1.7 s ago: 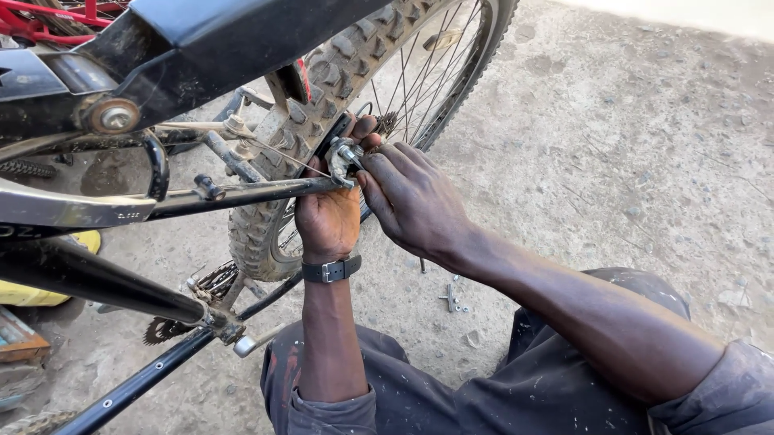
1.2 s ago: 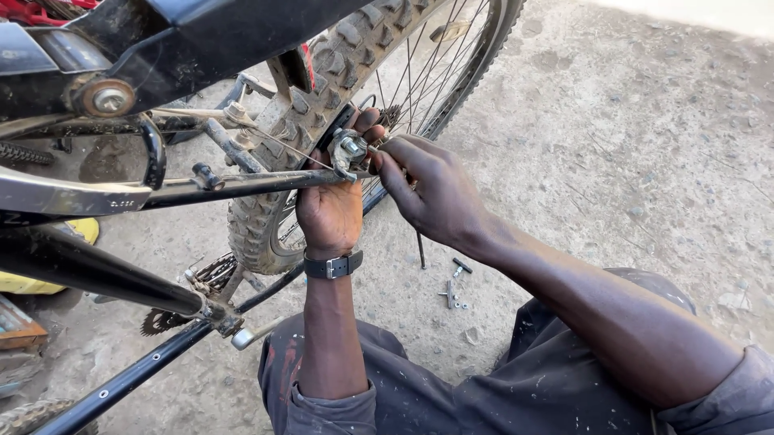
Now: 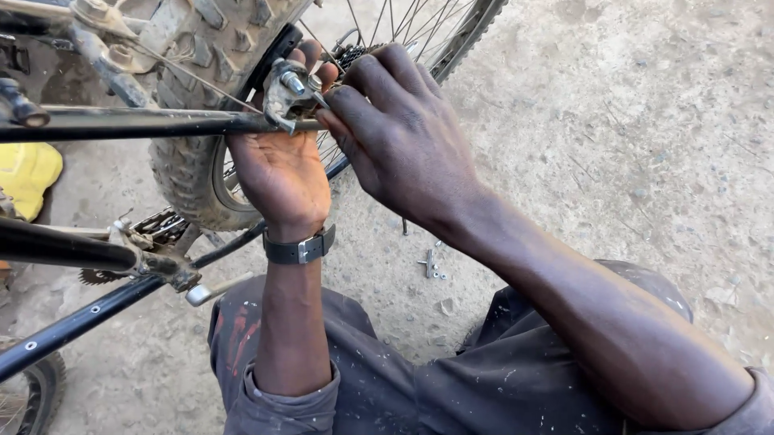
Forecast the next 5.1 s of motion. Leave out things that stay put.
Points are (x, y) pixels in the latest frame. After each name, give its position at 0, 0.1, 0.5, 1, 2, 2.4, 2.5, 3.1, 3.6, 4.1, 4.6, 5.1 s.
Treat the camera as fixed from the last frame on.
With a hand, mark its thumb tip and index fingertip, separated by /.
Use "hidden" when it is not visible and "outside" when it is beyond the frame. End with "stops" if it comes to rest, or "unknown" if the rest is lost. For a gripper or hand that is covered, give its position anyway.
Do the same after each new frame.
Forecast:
metal hex key: (322, 101) (322, 105) (308, 96) hidden hidden hidden hidden hidden hidden (294, 99) hidden hidden
left hand: (240, 111)/(295, 62) (244, 107)/(297, 59) (242, 99)/(295, 48) (246, 93)/(288, 39) (237, 91)/(283, 39) (243, 89)/(284, 42) (243, 89)/(283, 42) (242, 87)/(283, 41) (245, 84)/(288, 39) (239, 78)/(287, 28) (247, 82)/(302, 32) (250, 73)/(309, 26)
right hand: (320, 117)/(344, 117) (321, 115)/(346, 118) (306, 112)/(330, 108) (292, 113)/(310, 111) (294, 118)/(312, 118) (286, 115)/(299, 127) (284, 112)/(299, 127) (281, 116)/(309, 120) (288, 112)/(315, 115) (290, 103)/(302, 121) (282, 102)/(298, 102) (294, 94)/(295, 113)

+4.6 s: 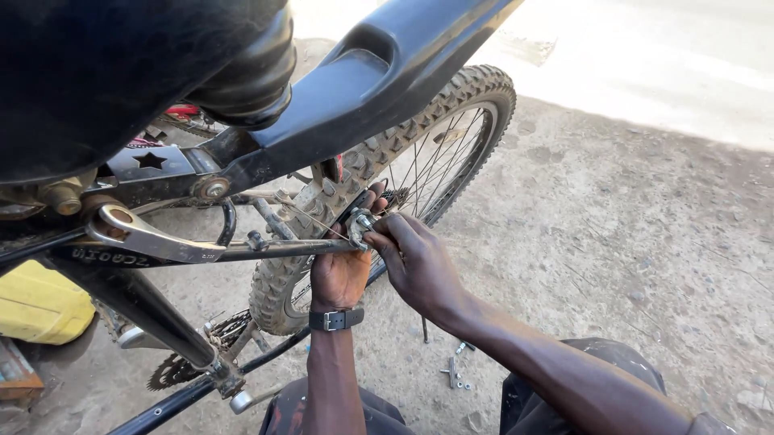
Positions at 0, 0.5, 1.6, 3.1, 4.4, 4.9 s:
metal hex key: hidden hidden (350, 272) (350, 267) (367, 262) (364, 256)
right hand: (366, 235)/(373, 235) (371, 230)/(368, 240) (378, 225)/(367, 246) (369, 247)/(360, 250) (370, 239)/(362, 251) (362, 248)/(363, 244)

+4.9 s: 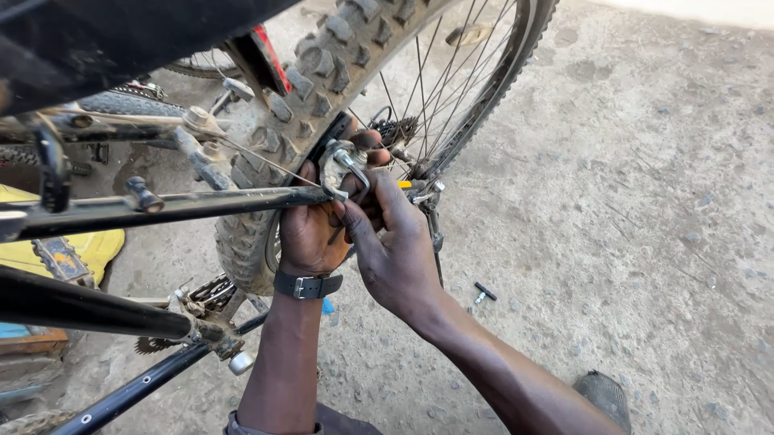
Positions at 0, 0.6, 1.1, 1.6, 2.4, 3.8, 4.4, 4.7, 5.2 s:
metal hex key: (350, 211) (361, 201) (348, 218) (367, 186) (342, 179) (362, 177) (354, 177) (363, 175) (361, 173)
left hand: (318, 150)/(370, 117) (328, 156)/(376, 118) (314, 161)/(361, 119) (315, 164)/(362, 120) (313, 165)/(349, 121) (314, 156)/(355, 121) (310, 160)/(355, 120) stops
right hand: (346, 200)/(347, 194) (347, 202)/(346, 205) (366, 184)/(344, 200) (367, 191)/(367, 176) (345, 189)/(354, 184) (358, 181)/(377, 183) (353, 179)/(370, 194) (359, 182)/(362, 207) (359, 179)/(359, 200)

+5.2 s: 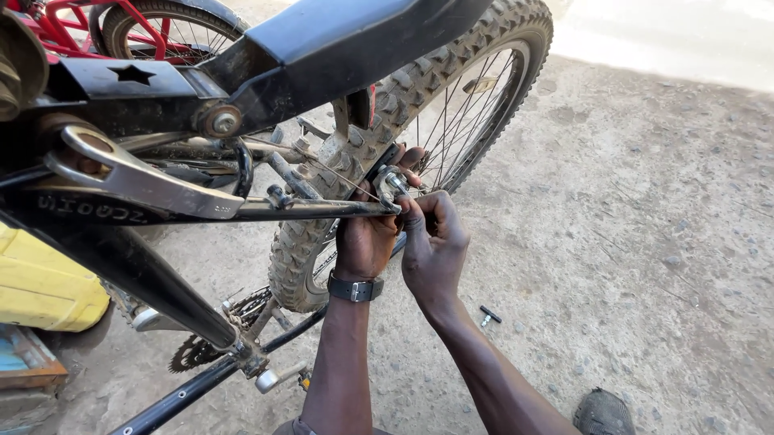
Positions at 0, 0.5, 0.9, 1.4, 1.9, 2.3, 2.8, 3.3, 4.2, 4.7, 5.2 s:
metal hex key: (408, 192) (408, 198) (408, 196) (409, 197) (408, 197) (407, 201) (407, 197) (424, 200) (470, 251) (490, 262) (506, 271)
left hand: (361, 181)/(397, 151) (361, 184)/(395, 155) (362, 193)/(392, 159) (363, 195)/(390, 158) (361, 186)/(391, 160) (361, 184)/(389, 157) (362, 187)/(389, 158) (361, 187)/(390, 158) (365, 220)/(378, 202) (504, 297)/(515, 296) (478, 290)/(486, 286)
right hand: (407, 196)/(404, 214) (406, 198)/(401, 199) (408, 200)/(402, 201) (409, 200)/(403, 201) (408, 206)/(397, 204) (407, 206)/(399, 203) (405, 205)/(413, 211) (414, 203)/(423, 213) (466, 238)/(468, 229) (501, 299)/(501, 297) (493, 323)/(495, 318)

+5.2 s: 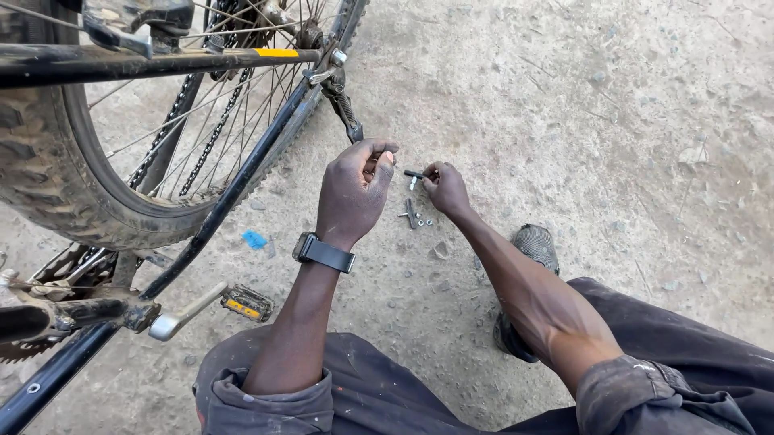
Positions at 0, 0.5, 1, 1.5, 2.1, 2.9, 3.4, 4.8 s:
metal hex key: (416, 119) (437, 126) hidden hidden hidden hidden hidden (743, 22)
black brake pad with silver bolt: (415, 176) hidden (378, 142) hidden hidden hidden hidden hidden
left hand: (386, 152)/(396, 144) (415, 149)/(424, 153) (398, 130)/(415, 143) (388, 120)/(407, 133) (386, 113)/(406, 128) (341, 88)/(366, 103) (464, 78)/(498, 70) (574, 132)/(544, 35)
right hand: (422, 182)/(423, 176) (421, 147)/(414, 128) (429, 223)/(429, 216) (427, 223)/(431, 216) (422, 190)/(425, 185) unknown

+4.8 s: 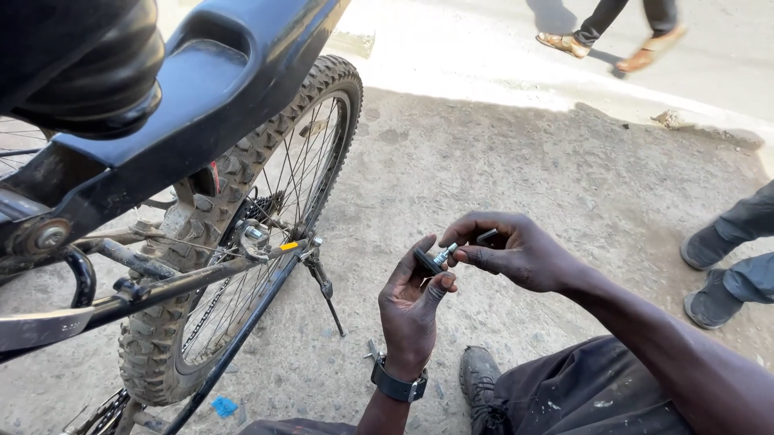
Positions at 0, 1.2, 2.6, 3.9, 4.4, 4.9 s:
metal hex key: (484, 236) (482, 230) (435, 280) (448, 283) (476, 266) (508, 246)
black brake pad with silver bolt: (429, 261) (429, 260) (383, 286) (390, 285) (401, 282) (445, 265)
left hand: (451, 273)/(431, 236) (449, 268)/(431, 236) (404, 306)/(395, 263) (412, 304)/(400, 261) (423, 300)/(410, 258) (474, 276)/(446, 235)
right hand: (455, 255)/(442, 242) (456, 254)/(448, 246) (402, 282)/(426, 295) (409, 291)/(427, 288) (420, 280)/(437, 291) (473, 250)/(489, 258)

